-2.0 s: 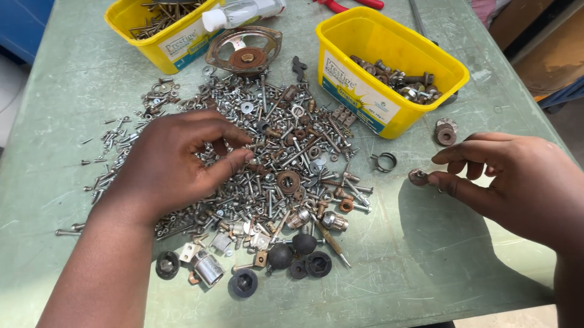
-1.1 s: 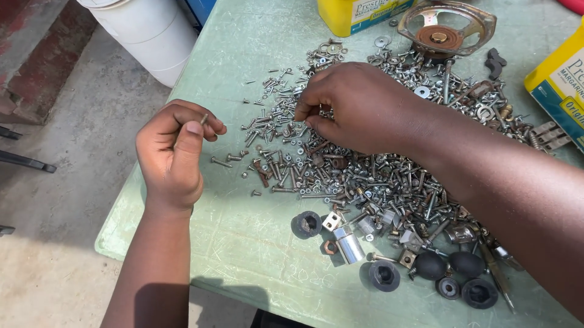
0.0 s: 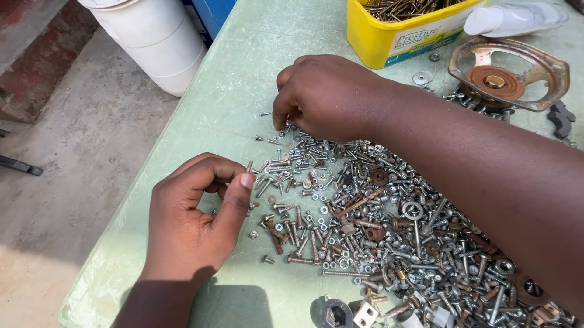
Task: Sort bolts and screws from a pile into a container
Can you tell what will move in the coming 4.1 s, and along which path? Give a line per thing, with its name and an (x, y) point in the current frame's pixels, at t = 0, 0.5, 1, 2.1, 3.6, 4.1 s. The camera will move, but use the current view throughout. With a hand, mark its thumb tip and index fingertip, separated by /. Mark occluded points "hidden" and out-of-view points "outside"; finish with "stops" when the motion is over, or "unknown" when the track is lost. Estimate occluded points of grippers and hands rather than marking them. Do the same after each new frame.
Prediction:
small brass-coloured bolt: (249, 167) (252, 166) (266, 156) (517, 178) (496, 177) (502, 180)
small silver nut: hidden hidden (283, 126) (504, 177) (516, 181) (516, 184)
left hand: (246, 175)/(248, 192) (250, 175)/(252, 185) (265, 163)/(265, 164) (509, 181)/(487, 190) (483, 184)/(478, 179) (490, 186)/(484, 178)
right hand: (293, 117)/(277, 126) (297, 111)/(284, 116) (296, 113)/(292, 121) (508, 183)/(502, 163) (520, 187)/(521, 172) (522, 188)/(520, 176)

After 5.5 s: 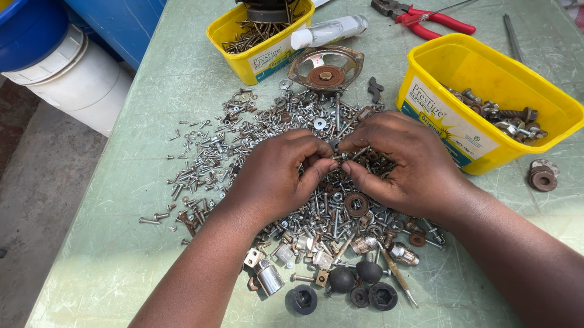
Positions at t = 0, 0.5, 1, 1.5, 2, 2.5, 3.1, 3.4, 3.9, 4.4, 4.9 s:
left hand: (332, 166)/(326, 162) (330, 161)/(329, 159) (334, 163)/(332, 158) (338, 165)/(334, 162) (340, 164)/(336, 160) (336, 161)/(335, 156) (335, 159)/(336, 155) (341, 166)/(342, 160) (338, 162)/(334, 155) (338, 161)/(335, 156) (341, 165)/(338, 158)
right hand: (343, 164)/(344, 149) (340, 162)/(345, 154) (342, 156)/(359, 160) (345, 154)/(361, 164) (346, 158)/(353, 158) (348, 163)/(345, 152) (347, 161)/(348, 150) (347, 163)/(361, 167) (346, 166)/(344, 155) (347, 165)/(345, 152) (346, 156)/(363, 173)

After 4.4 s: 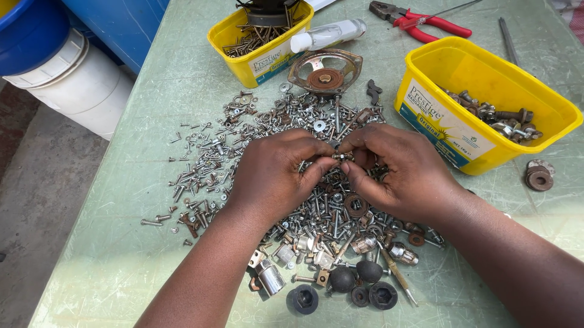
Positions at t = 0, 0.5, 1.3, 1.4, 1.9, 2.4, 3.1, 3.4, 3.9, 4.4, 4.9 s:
left hand: (336, 161)/(333, 156) (338, 165)/(336, 158) (338, 162)/(334, 154) (341, 165)/(337, 153) (333, 153)/(337, 146) (333, 143)/(341, 140) (336, 148)/(345, 145) stops
right hand: (344, 165)/(342, 152) (344, 156)/(361, 173) (344, 159)/(342, 154) (347, 158)/(347, 153) (344, 154)/(346, 148) (348, 149)/(346, 149) (355, 142)/(347, 161) (352, 148)/(345, 164) (356, 143)/(345, 163) (353, 145)/(344, 161) (350, 152)/(345, 153)

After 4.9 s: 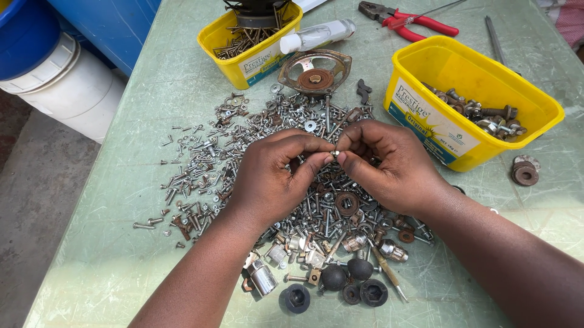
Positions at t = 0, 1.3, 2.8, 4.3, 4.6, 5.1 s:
left hand: (327, 147)/(333, 143) (328, 150)/(337, 146) (329, 152)/(336, 148) (325, 162)/(330, 150) (294, 143)/(294, 139) (251, 169)/(253, 168)
right hand: (342, 151)/(338, 152) (341, 154)/(338, 159) (345, 153)/(338, 164) (484, 51)/(481, 34) (466, 57)/(461, 54) (364, 137)/(347, 127)

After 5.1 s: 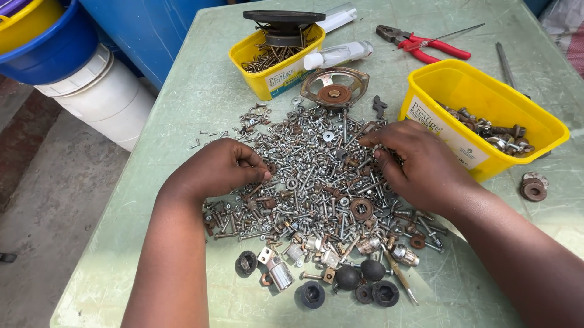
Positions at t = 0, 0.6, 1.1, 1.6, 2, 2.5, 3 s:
left hand: (269, 178)/(270, 177) (264, 176)/(267, 179) (265, 154)/(261, 180) (266, 147)/(257, 177) (268, 160)/(260, 177) stops
right hand: (377, 153)/(362, 143) (370, 159)/(356, 145) (360, 164)/(353, 145) (347, 177)/(338, 161) (345, 180)/(336, 164) stops

